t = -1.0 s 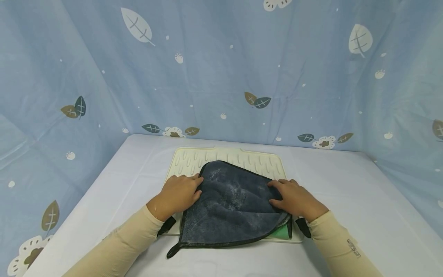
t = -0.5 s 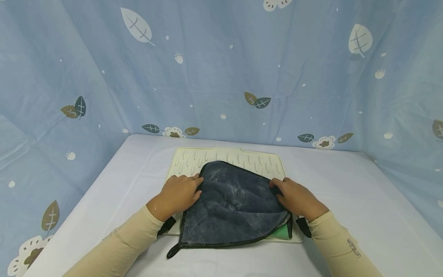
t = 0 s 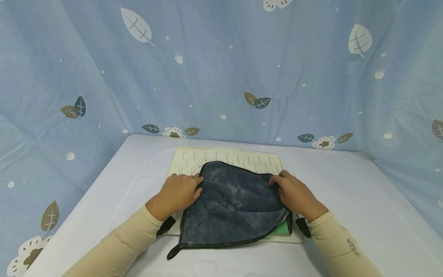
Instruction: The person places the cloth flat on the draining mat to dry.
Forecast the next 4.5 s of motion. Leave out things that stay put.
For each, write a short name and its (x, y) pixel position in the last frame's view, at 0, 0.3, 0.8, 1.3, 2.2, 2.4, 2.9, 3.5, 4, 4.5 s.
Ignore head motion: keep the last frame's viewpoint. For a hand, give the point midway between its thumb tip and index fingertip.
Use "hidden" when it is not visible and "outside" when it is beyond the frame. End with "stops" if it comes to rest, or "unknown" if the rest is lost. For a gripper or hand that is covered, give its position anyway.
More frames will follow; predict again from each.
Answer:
dark gray cloth with green underside: (232, 205) (233, 205) (233, 204) (233, 206) (233, 205) (234, 204) (234, 201) (233, 203) (233, 199) (232, 194)
left hand: (200, 186) (200, 183) (199, 180) (201, 185) (204, 182) (204, 177) (201, 169) (196, 173) (193, 168) (194, 163)
right hand: (275, 187) (275, 183) (276, 177) (271, 185) (273, 182) (274, 178) (277, 172) (271, 174) (266, 168) (264, 163)

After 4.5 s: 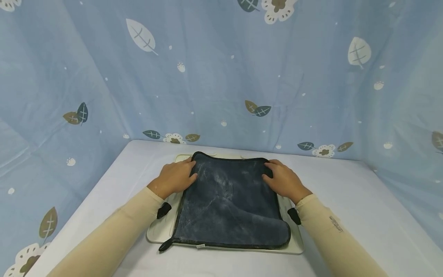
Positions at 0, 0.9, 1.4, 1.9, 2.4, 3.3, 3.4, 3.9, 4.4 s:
left hand: (194, 169) (189, 179) (201, 214) (196, 241) (191, 242) (190, 234) (190, 234) (192, 239) (197, 222)
right hand: (263, 171) (256, 181) (244, 220) (244, 236) (245, 245) (247, 247) (247, 248) (245, 251) (242, 247)

